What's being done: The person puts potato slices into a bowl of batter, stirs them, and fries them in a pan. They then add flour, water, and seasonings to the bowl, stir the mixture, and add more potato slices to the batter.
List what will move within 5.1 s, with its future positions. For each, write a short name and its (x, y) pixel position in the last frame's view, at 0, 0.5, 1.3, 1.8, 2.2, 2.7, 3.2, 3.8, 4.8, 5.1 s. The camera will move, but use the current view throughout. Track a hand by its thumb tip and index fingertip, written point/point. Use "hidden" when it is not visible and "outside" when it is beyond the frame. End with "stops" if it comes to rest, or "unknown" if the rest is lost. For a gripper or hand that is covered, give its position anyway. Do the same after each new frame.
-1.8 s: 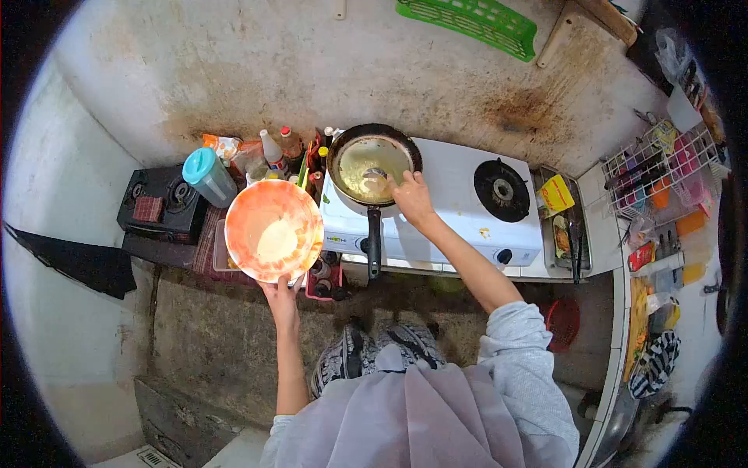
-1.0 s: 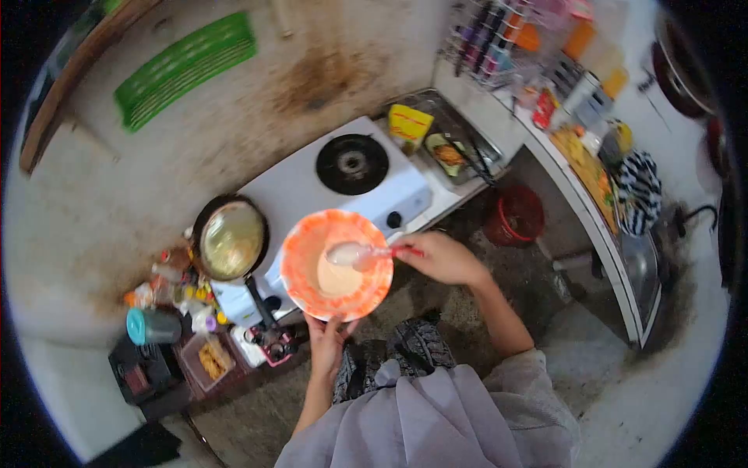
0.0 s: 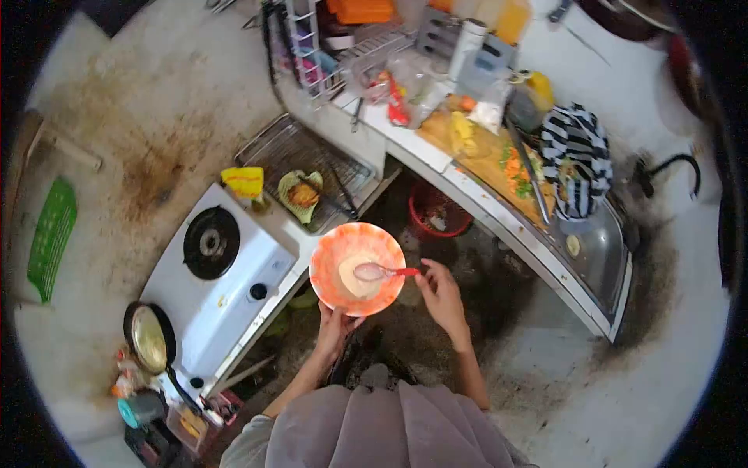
orange patterned bowl: (358, 269) (215, 237) (195, 232) (196, 230) (196, 236) (261, 185) (403, 164) (412, 157) (380, 174) (377, 174)
red plastic spoon: (385, 271) (233, 222) (205, 215) (205, 215) (205, 220) (277, 176) (419, 165) (432, 157) (401, 175) (397, 174)
clear plastic container: (463, 133) (463, 133) (463, 133) (463, 133) (463, 133) (470, 128) (439, 125) (427, 114) (459, 86) (432, 87)
yellow potato slices: (463, 133) (463, 133) (463, 133) (463, 133) (463, 133) (469, 128) (439, 126) (405, 177) (374, 192) (371, 194)
left hand: (345, 305)/(335, 290) (221, 265)/(215, 264) (204, 249)/(203, 246) (210, 246)/(218, 255) (205, 248)/(205, 245) (261, 212)/(264, 209) (381, 187)/(376, 174) (389, 181)/(379, 162) (359, 200)/(348, 184) (353, 201)/(343, 184)
right hand: (419, 277)/(426, 263) (320, 228)/(326, 226) (347, 211)/(348, 204) (370, 212)/(370, 205) (436, 154)/(440, 146) (491, 132)/(492, 134) (474, 123)/(456, 100) (462, 120)/(445, 108) (477, 109)/(470, 107) (458, 97)/(453, 98)

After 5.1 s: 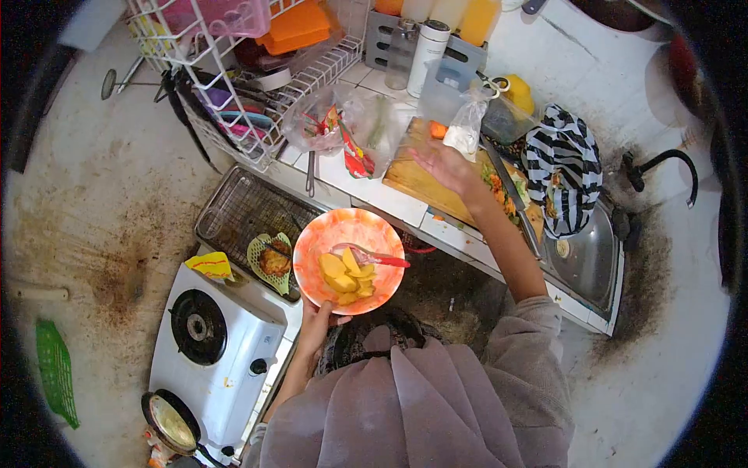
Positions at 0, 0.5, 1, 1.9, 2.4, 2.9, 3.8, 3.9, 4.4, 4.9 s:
orange patterned bowl: (348, 261) (409, 220) (409, 208) (428, 198) (432, 198) (424, 200) (385, 219) (386, 222) (391, 216) (401, 73)
red plastic spoon: (370, 256) (433, 221) (428, 195) (448, 213) (440, 221) (454, 202) (451, 157) (444, 138) (437, 104) (431, 76)
clear plastic container: (394, 131) (416, 128) stops
yellow potato slices: (346, 275) (400, 234) (399, 219) (407, 216) (409, 212) (413, 209) (382, 236) (382, 239) (388, 232) (377, 78)
left hand: (330, 301)/(314, 278) (379, 256)/(370, 234) (393, 252)/(368, 226) (414, 244)/(391, 210) (420, 242)/(392, 203) (413, 241)/(389, 210) (370, 260)/(346, 235) (371, 264)/(346, 239) (367, 260)/(342, 230) (365, 94)/(361, 57)
right hand: (428, 141)/(422, 140) (494, 175)/(488, 168) (450, 205)/(461, 196) (466, 228)/(466, 221) (446, 228)/(442, 221) (459, 206)/(451, 203) (465, 161)/(462, 159) (452, 142)/(449, 134) (461, 125)/(461, 115) (466, 98)/(459, 83)

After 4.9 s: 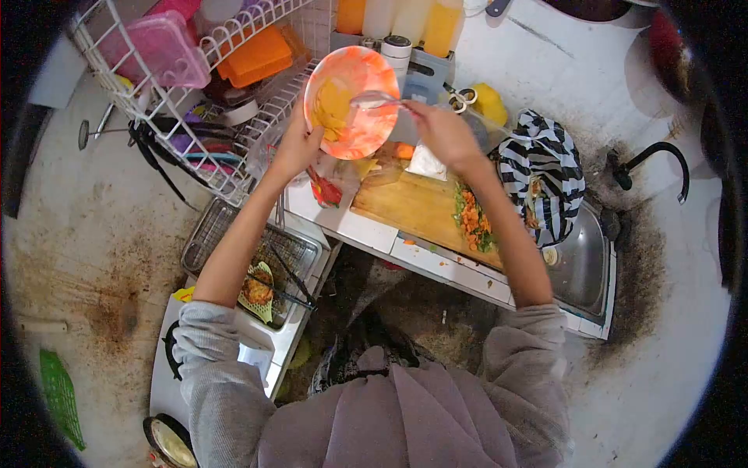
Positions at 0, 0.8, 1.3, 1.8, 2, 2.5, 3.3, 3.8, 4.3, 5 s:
orange patterned bowl: (352, 102) (362, 108) (366, 105) (369, 101) (363, 107) (374, 108) (380, 105) (381, 102) (370, 84) (292, 118)
red plastic spoon: (383, 101) (372, 96) (372, 112) (369, 82) (371, 98) (376, 106) (374, 130) (382, 133) (388, 133) (411, 116)
yellow potato slices: (332, 108) (350, 121) (351, 121) (344, 112) (342, 122) (351, 132) (367, 160) stops
left hand: (317, 127)/(310, 89) (324, 123)/(338, 82) (326, 117)/(341, 76) (328, 111)/(334, 75) (322, 115)/(325, 80) (332, 116)/(356, 81) (338, 119)/(367, 84) (335, 123)/(374, 93) (326, 106)/(356, 68) (255, 189)/(239, 164)
right hand: (421, 120)/(414, 104) (402, 125)/(386, 97) (402, 140)/(391, 112) (396, 123)/(387, 85) (402, 133)/(389, 101) (407, 136)/(393, 109) (407, 151)/(389, 127) (412, 155)/(395, 136) (423, 149)/(402, 130) (430, 137)/(420, 118)

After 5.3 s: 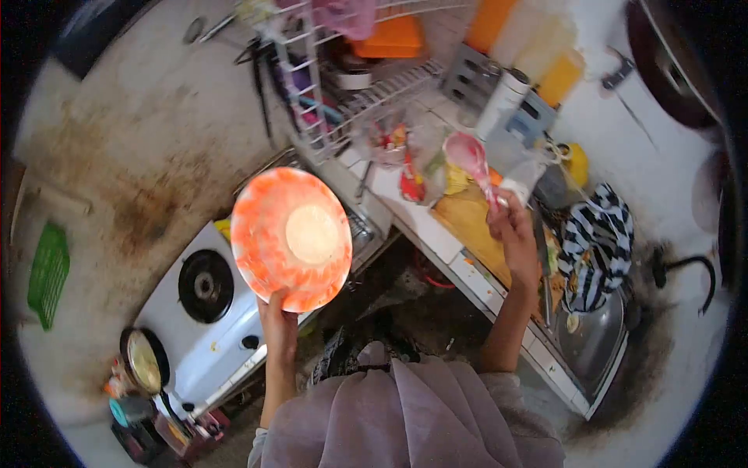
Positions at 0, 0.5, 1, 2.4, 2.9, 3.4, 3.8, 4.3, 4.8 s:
orange patterned bowl: (291, 240) (217, 297) (192, 283) (290, 261) (210, 288) (190, 282) stops
red plastic spoon: (478, 171) (278, 273) (277, 271) (449, 245) (286, 283) (275, 283) (394, 250) (487, 230) (498, 226)
left hand: (284, 289)/(270, 270) (223, 329)/(211, 327) (193, 305)/(186, 307) (292, 299)/(275, 290) (214, 317)/(211, 320) (191, 301)/(188, 307) (218, 317)/(222, 311) (463, 281)/(468, 266) (499, 239)/(498, 237)
right hand: (493, 211)/(490, 194) (288, 294)/(287, 285) (284, 296)/(282, 287) (470, 267)/(468, 269) (303, 298)/(304, 300) (287, 301)/(288, 304) (406, 281)/(404, 281) (491, 260)/(483, 258) (504, 249)/(506, 244)

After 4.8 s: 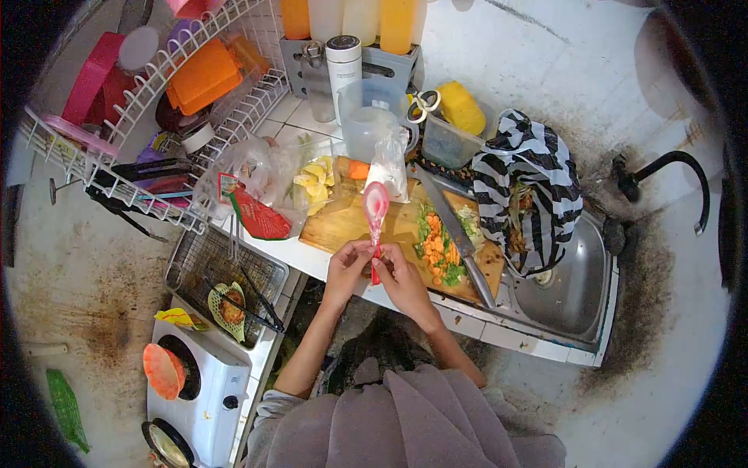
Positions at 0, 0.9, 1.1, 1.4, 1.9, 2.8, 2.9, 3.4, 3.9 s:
red plastic spoon: (375, 228) (369, 233) (386, 217) (390, 210) (386, 219) stops
clear bag of flour: (388, 167) (419, 150) (453, 156) (444, 193) (256, 345) (152, 367) (154, 370) (199, 397) (211, 445)
black tongs: (255, 304) (255, 304) (255, 304) (255, 304) (255, 304) (255, 304) (255, 304) (240, 293) (201, 309)
left hand: (371, 249)/(373, 244) (367, 257)/(365, 248) (381, 238)/(377, 229) (379, 230)/(376, 224) (263, 387)/(227, 353) (159, 405)/(153, 405) (162, 401)/(153, 393) (199, 412)/(195, 408) (211, 459)/(208, 456)
right hand: (378, 259)/(383, 250) (434, 158)/(437, 154) (475, 158)/(469, 153) (475, 196)/(478, 178) (228, 342)/(223, 332) (155, 395)/(155, 381) (160, 397)/(157, 382) (254, 328)/(259, 291) (228, 350)/(229, 327)

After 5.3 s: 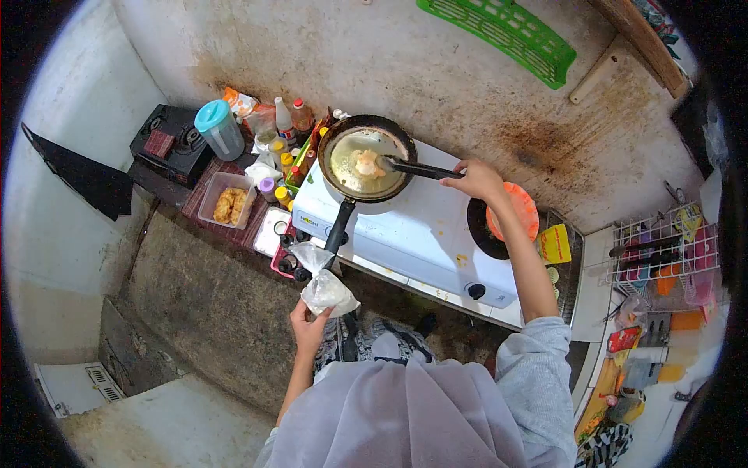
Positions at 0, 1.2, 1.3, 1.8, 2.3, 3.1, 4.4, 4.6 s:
clear bag of flour: hidden (364, 285) (383, 289) (499, 301) (520, 313) (543, 265) (544, 215) (542, 215)
black tongs: (423, 170) (433, 178) (463, 182) (581, 308) (565, 304) stops
right hand: (446, 182)/(460, 169) (461, 203)/(475, 187) (492, 214)/(503, 199) (572, 327)/(577, 331) (557, 320)/(570, 326) (546, 291)/(549, 274) (555, 221)/(554, 214) (553, 221)/(553, 214)

